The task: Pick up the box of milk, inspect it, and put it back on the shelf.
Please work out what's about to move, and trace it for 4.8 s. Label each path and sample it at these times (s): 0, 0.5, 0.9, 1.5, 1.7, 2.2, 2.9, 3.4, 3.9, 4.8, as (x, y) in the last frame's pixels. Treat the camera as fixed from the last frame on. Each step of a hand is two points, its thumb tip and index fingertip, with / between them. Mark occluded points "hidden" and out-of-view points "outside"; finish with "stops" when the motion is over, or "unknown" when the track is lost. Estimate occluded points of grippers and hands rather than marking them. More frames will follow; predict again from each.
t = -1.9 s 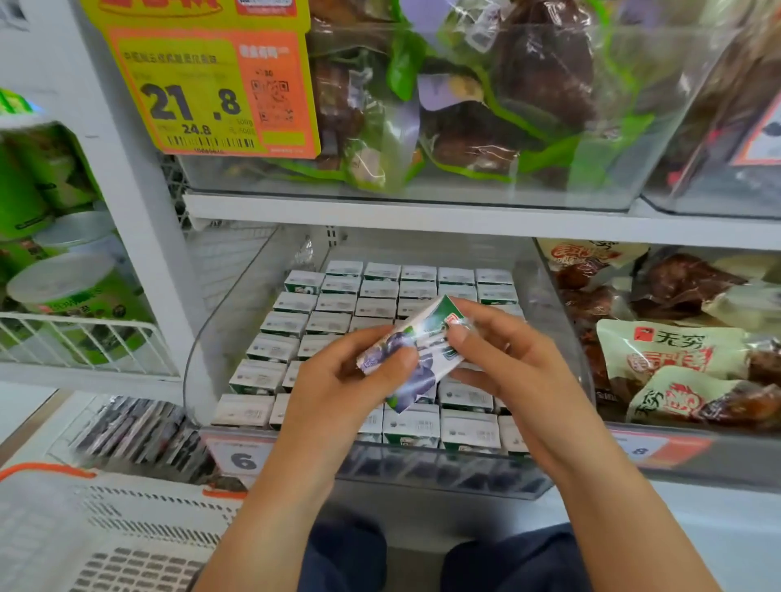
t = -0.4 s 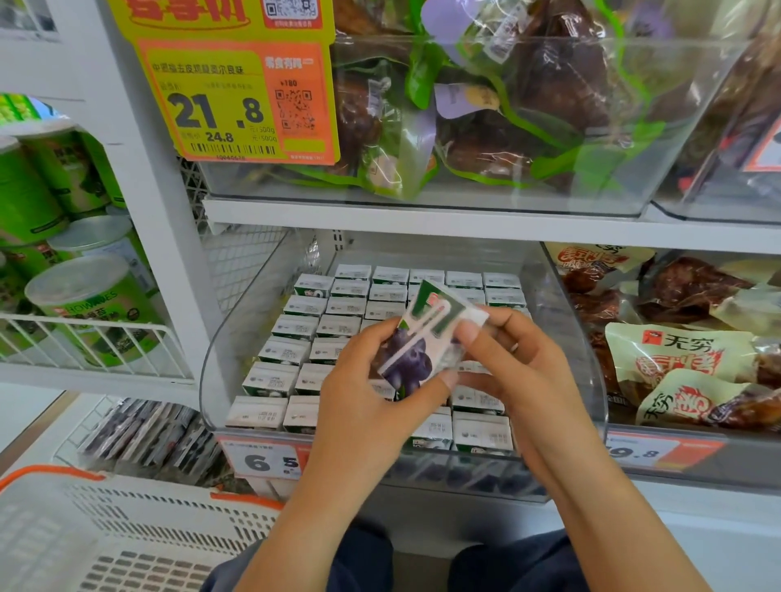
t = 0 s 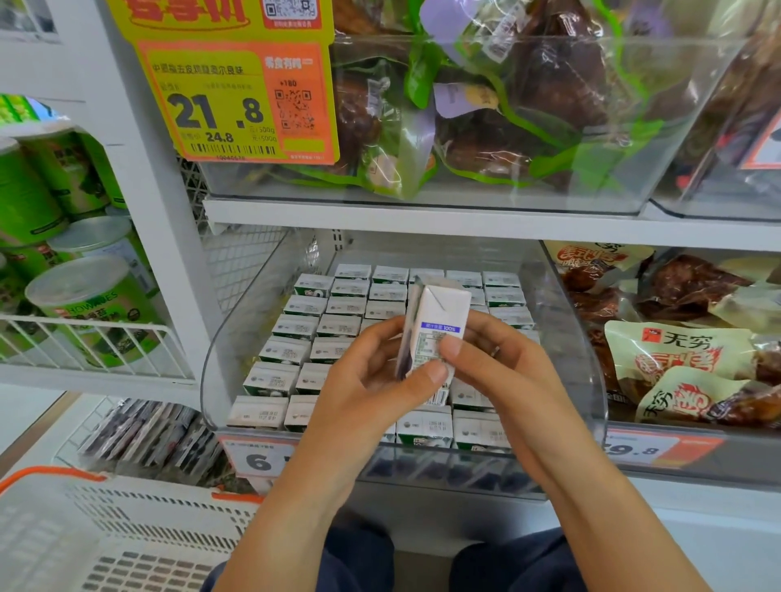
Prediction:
small white, green and purple drink carton: (433, 336) (447, 342) (425, 341) (431, 331) (433, 338) (418, 364) (439, 332) (389, 341) (342, 250) (318, 260)
left hand: (449, 374)/(427, 321) (428, 342)/(416, 310) (406, 344)/(404, 313) (427, 366)/(403, 312) (437, 372)/(409, 325) (404, 380)/(401, 334) (460, 383)/(414, 307) (406, 373)/(386, 307) (337, 364)/(307, 323) (334, 361)/(305, 317)
right hand: (439, 345)/(429, 310) (419, 370)/(449, 317) (403, 370)/(435, 309) (434, 364)/(447, 313) (435, 373)/(451, 308) (414, 395)/(427, 344) (473, 313)/(452, 332) (368, 360)/(379, 322) (336, 264)/(346, 229) (316, 250)/(319, 243)

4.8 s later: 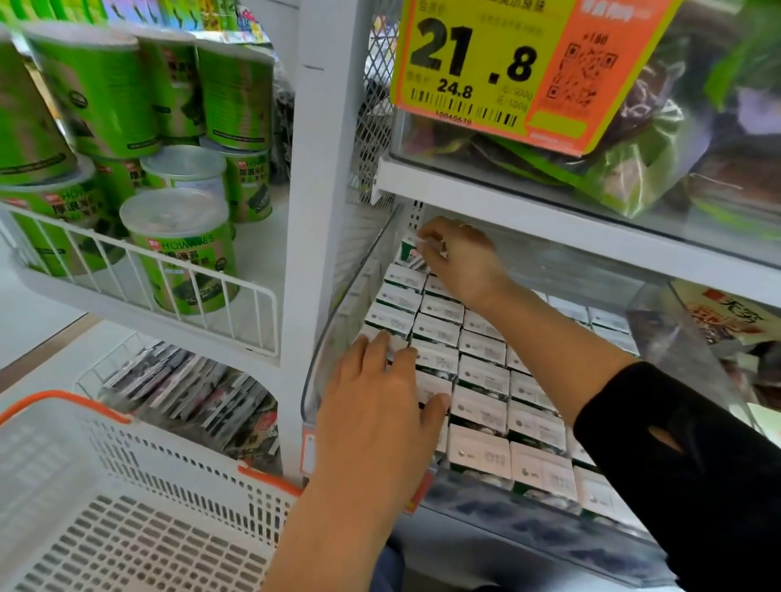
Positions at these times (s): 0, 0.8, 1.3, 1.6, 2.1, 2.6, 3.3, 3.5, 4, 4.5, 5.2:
small white, green and purple drink carton: (447, 274) (447, 274) (445, 271) (452, 265) (522, 320) (579, 406) (601, 407) (585, 409) (577, 384) (574, 378) (543, 375)
left hand: (448, 376)/(414, 315) (447, 374)/(415, 315) (448, 374)/(416, 315) (449, 373)/(418, 315) (477, 353)/(458, 305) (596, 421)/(576, 395) (624, 456)/(618, 378) (613, 446)/(601, 376) (586, 388)/(571, 369) (629, 401)/(591, 350) (562, 383)/(547, 354)
right hand: (421, 241)/(421, 232) (448, 249)/(439, 239) (438, 275)/(447, 254) (450, 264)/(453, 248) (567, 300)/(579, 297) (636, 385)/(619, 372) (611, 397)/(620, 363) (596, 395)/(608, 357) (619, 411)/(578, 367) (564, 415)/(598, 374) (586, 425)/(559, 370)

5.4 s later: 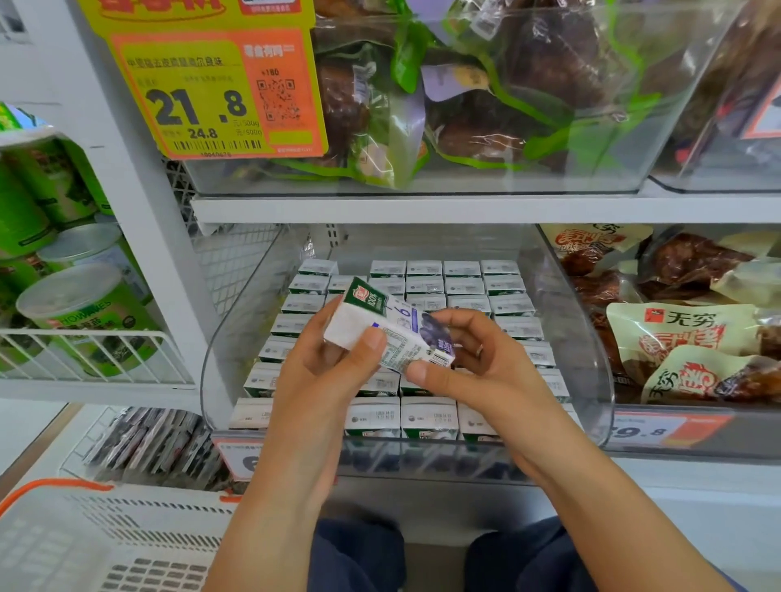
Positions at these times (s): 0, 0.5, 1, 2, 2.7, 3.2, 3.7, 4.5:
small white, green and purple drink carton: (390, 327) (445, 335) (443, 348) (430, 331) (381, 292) (350, 241) (347, 254) (338, 270)
left hand: (388, 343)/(371, 303) (403, 351)/(404, 319) (445, 398)/(451, 342) (438, 363)/(410, 307) (354, 353)/(331, 314) (334, 364)/(312, 334) stops
right hand: (404, 378)/(421, 321) (409, 352)/(454, 296) (400, 363)/(444, 311) (473, 306)/(436, 315) (374, 320)/(388, 272) (344, 257)/(363, 238) (346, 266)/(348, 233) (333, 286)/(332, 267)

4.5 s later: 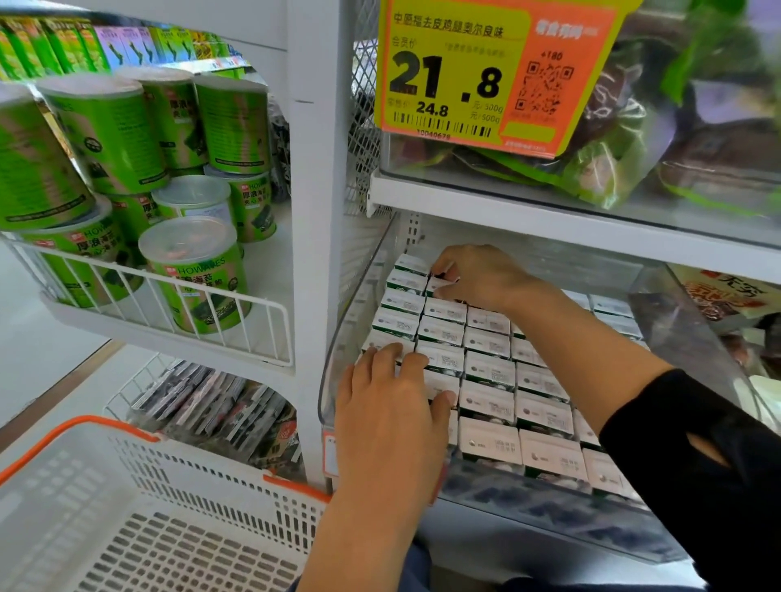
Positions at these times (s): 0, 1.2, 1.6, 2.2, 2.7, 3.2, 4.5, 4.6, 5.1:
small white, green and purple drink carton: (442, 288) (538, 377) (537, 365) (543, 378) (544, 367) (539, 371) (520, 365) (516, 354) (523, 360)
left hand: (449, 376)/(428, 334) (575, 384)/(546, 365) (564, 399)/(570, 346) (565, 419)/(559, 361) (527, 406)/(560, 348) (591, 408)/(573, 328) (529, 385)/(547, 335) (530, 372)/(519, 323) (562, 365)/(514, 304)
right hand: (432, 290)/(431, 269) (608, 356)/(604, 341) (594, 356)/(565, 343) (588, 383)/(601, 323) (600, 411)/(607, 334) (581, 375)/(569, 364) (551, 408)/(575, 335) (548, 410)/(567, 353) (557, 399)/(588, 345)

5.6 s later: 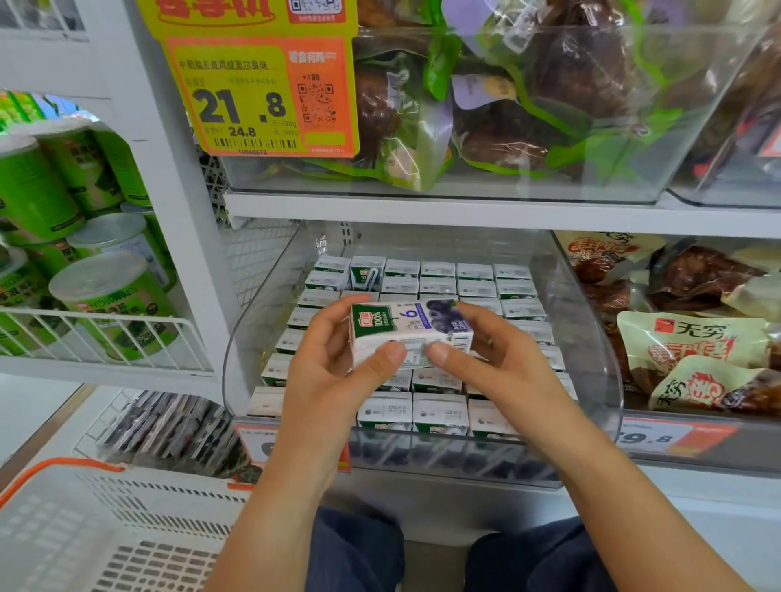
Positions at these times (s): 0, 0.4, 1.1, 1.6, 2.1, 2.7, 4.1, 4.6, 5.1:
small white, green and purple drink carton: (410, 328) (458, 335) (401, 332) (408, 305) (364, 258) (362, 279) hidden (363, 285) (363, 285)
small white, green and purple drink carton: (358, 299) (358, 299) (358, 299) (358, 299) (358, 299) (358, 299) (353, 285) (443, 354) (425, 342)
left hand: (410, 354)/(376, 299) (424, 363)/(419, 317) (380, 355)/(384, 304) (350, 345)/(327, 308) (334, 356)/(326, 335) (331, 355)/(329, 336) (334, 355)/(330, 332) (426, 346)/(426, 337) (428, 363)/(405, 310)
right hand: (432, 353)/(428, 313) (422, 355)/(465, 303) (441, 334)/(439, 289) (415, 332)/(426, 285) (366, 260)/(380, 233) (366, 278)/(366, 273) (369, 295)/(368, 274) (477, 323)/(475, 315) (468, 321)/(445, 315)

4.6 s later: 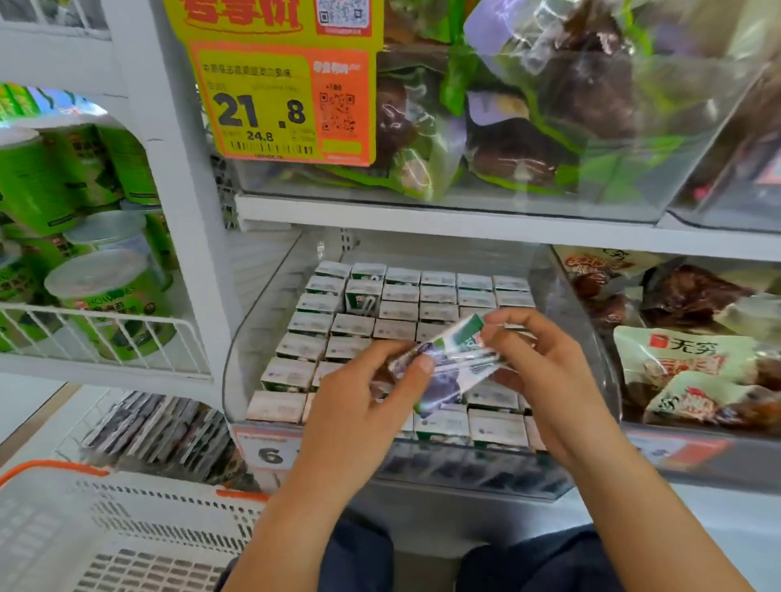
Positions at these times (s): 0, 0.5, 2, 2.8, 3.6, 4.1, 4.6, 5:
small white, green and purple drink carton: (448, 364) (431, 351) (453, 347) (429, 338) (440, 348) (416, 397) (473, 344) (414, 314)
left hand: (432, 355)/(430, 347) (434, 373)/(412, 319) (453, 386)/(441, 314) (374, 334)/(371, 303) (436, 394)/(405, 325) (413, 393)/(410, 341) (449, 386)/(438, 326) (398, 337)/(394, 290)
right hand: (480, 333)/(480, 326) (475, 331)/(450, 325) (439, 370)/(467, 294) (441, 369)/(460, 327) (463, 393)/(465, 314) (403, 419)/(402, 350) (497, 324)/(472, 318) (461, 315)/(435, 335)

